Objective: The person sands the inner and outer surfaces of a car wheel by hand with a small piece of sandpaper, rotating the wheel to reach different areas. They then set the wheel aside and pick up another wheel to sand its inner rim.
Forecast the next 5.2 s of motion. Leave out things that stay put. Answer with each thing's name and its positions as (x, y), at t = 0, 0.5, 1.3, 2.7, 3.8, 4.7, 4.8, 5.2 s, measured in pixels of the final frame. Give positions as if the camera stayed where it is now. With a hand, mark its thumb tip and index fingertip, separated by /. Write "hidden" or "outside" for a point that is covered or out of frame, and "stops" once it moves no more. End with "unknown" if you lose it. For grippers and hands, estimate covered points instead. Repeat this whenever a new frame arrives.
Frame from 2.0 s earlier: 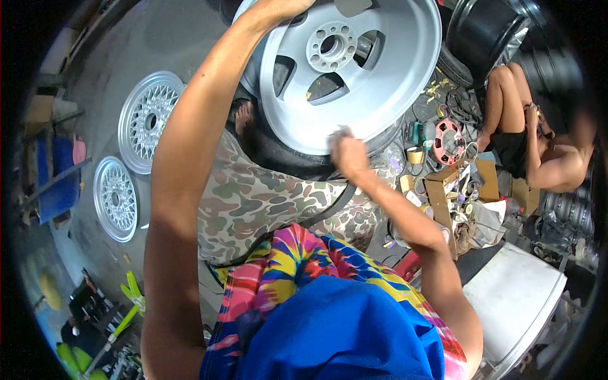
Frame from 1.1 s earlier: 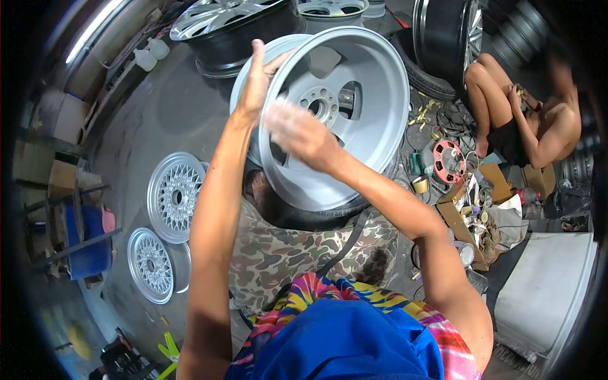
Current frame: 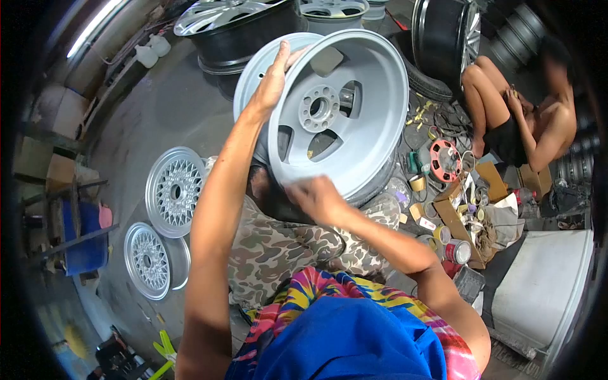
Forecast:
small piece of yellow sandpaper: (295, 187) (317, 51) (408, 76) (292, 118) (333, 191) (308, 82) (289, 159) (313, 70)
left hand: (284, 38)/(313, 46) (263, 35)/(315, 49) (297, 43)/(316, 50) (302, 56)/(308, 49) (284, 48)/(302, 44) (285, 45)/(314, 51) (287, 43)/(313, 47) (294, 47)/(310, 51)
right hand: (293, 185)/(299, 193) (313, 68)/(312, 51) (409, 75)/(409, 72) (289, 120)/(287, 112) (337, 195)/(328, 188) (308, 79)/(304, 79) (295, 158)/(293, 155) (316, 67)/(312, 71)

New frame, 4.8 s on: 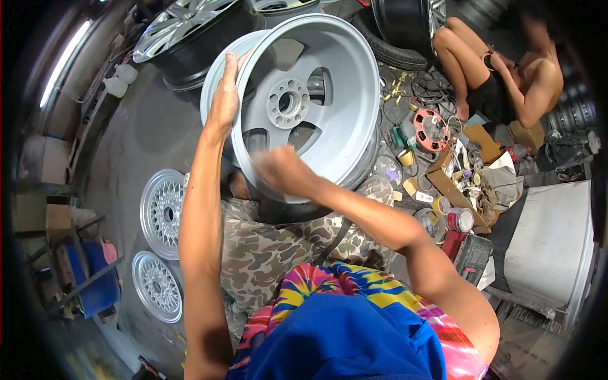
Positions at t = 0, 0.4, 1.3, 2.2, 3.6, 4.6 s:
gray five-spoke car wheel: (295, 106) (291, 109) (284, 114) (279, 114) stops
small piece of yellow sandpaper: (260, 163) (265, 69) (268, 173) (290, 155) (298, 153) (281, 165)
left hand: (227, 50)/(259, 46) (236, 52)/(258, 51) (253, 86)/(253, 55) stops
right hand: (266, 161)/(264, 159) (268, 65)/(264, 70) (273, 173)/(260, 162) (288, 156)/(290, 158) (302, 155)/(296, 155) (285, 164)/(277, 165)

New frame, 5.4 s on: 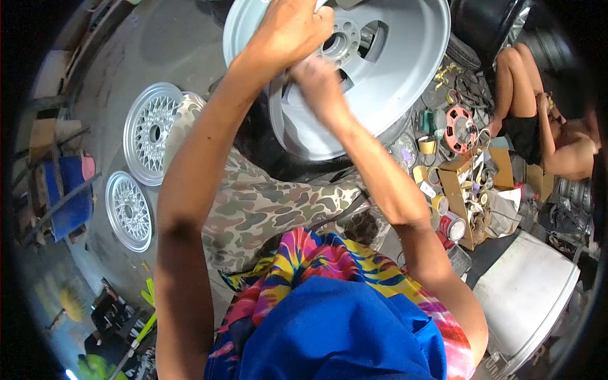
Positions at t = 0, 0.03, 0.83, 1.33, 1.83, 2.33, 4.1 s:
gray five-spoke car wheel: (340, 57) (340, 57) (341, 60) (333, 61) (328, 62) (345, 57) (343, 37)
small piece of yellow sandpaper: (299, 65) (320, 47) (294, 65) (364, 122) (362, 105) (335, 116) hidden
left hand: (321, 7)/outside (319, 7)/outside (312, 2)/outside outside outside (242, 21)/(242, 44) (350, 11)/outside
right hand: (297, 65)/(289, 67) (304, 43)/(295, 47) (295, 71)/(285, 60) (372, 127)/(365, 117) (362, 111)/(359, 99) (341, 122)/(332, 113) (321, 95)/(322, 93)

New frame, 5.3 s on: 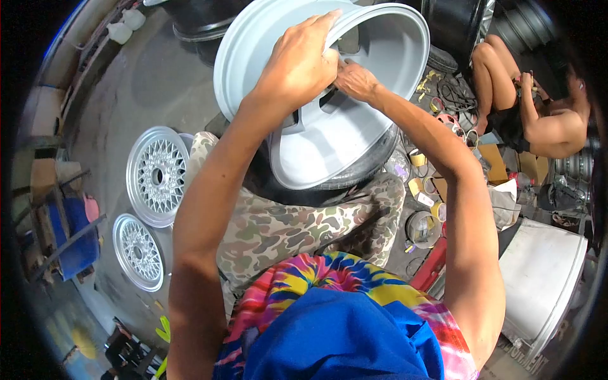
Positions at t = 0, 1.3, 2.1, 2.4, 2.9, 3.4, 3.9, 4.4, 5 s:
gray five-spoke car wheel: (325, 87) (328, 85) (330, 85) (335, 81) (330, 77) (333, 77) (334, 81) (330, 80) (332, 71)
small piece of yellow sandpaper: hidden (328, 82) (352, 67) (321, 38) (331, 40) (277, 111) (320, 39) (348, 109) (339, 83)
left hand: (325, 48)/(335, 13) (324, 45)/(341, 7) (337, 26)/(334, 3) (327, 10)/outside (330, 10)/(321, 1) (329, 11)/outside (332, 16)/(327, 0) (316, 19)/outside (298, 22)/(299, 3)
right hand: (336, 78)/(330, 73) (328, 83)/(322, 71) (346, 65)/(341, 69) (312, 43)/(314, 44) (331, 41)/(326, 42) (293, 103)/(288, 111) (303, 50)/(306, 49) (348, 103)/(346, 108) (341, 76)/(338, 74)

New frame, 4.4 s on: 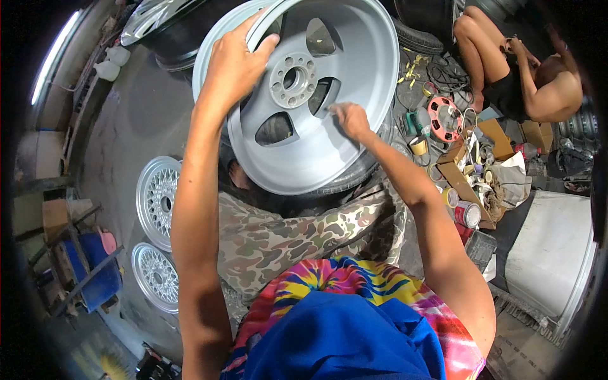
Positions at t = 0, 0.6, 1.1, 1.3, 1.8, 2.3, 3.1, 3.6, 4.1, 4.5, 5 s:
gray five-spoke car wheel: (300, 89) (301, 80) (300, 80) (300, 78) (302, 77) (298, 78) (303, 81) (301, 84) (300, 84) stops
small piece of yellow sandpaper: (336, 111) (323, 86) (329, 64) (329, 60) (315, 29) (295, 42) (268, 59) (250, 71) (261, 79) (263, 67) (266, 105)
left hand: (271, 33)/(266, 14) (256, 40)/(254, 21) (260, 45)/(261, 22) (258, 46)/(264, 20) (256, 46)/(261, 18) (252, 45)/(254, 20) (255, 18)/(261, 14) (258, 21)/(263, 16) (254, 22)/(258, 19) (257, 24)/(260, 21) (267, 21)/(277, 13)
right hand: (335, 105)/(335, 110) (324, 79)/(320, 77) (332, 58)/(328, 57) (328, 59)/(328, 55) (302, 33)/(304, 35) (296, 40)/(296, 41) (258, 66)/(263, 64) (254, 85)/(254, 80) (264, 92)/(262, 85) (260, 88)/(257, 82) (267, 120)/(258, 108)

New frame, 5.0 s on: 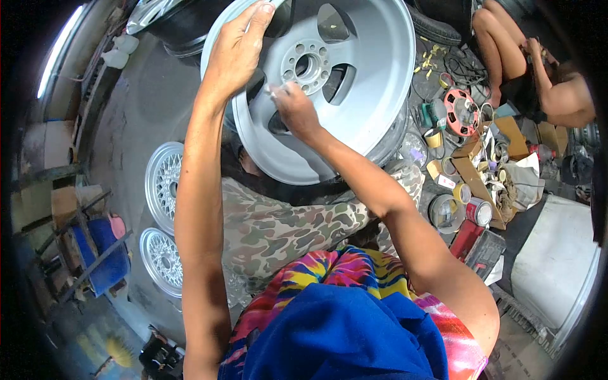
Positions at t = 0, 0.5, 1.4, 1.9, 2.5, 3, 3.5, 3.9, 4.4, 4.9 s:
small piece of yellow sandpaper: (276, 90) (280, 99) (272, 122) (276, 124) (282, 102) (291, 107) (279, 124) (268, 121) (312, 105) (315, 111)
left hand: (273, 4)/outside (266, 7)/(277, 1) (268, 7)/(278, 3) (267, 6)/outside (272, 7)/outside (263, 12)/(267, 14) (264, 5)/outside (276, 16)/(265, 9) (267, 31)/(267, 10) (265, 28)/(264, 8)
right hand: (278, 106)/(268, 94) (289, 113)/(272, 94) (284, 125)/(269, 113) (288, 126)/(270, 117) (295, 112)/(277, 96) (306, 116)/(288, 102) (289, 127)/(273, 120) (283, 127)/(267, 120) (302, 105)/(307, 106) (309, 111)/(308, 116)

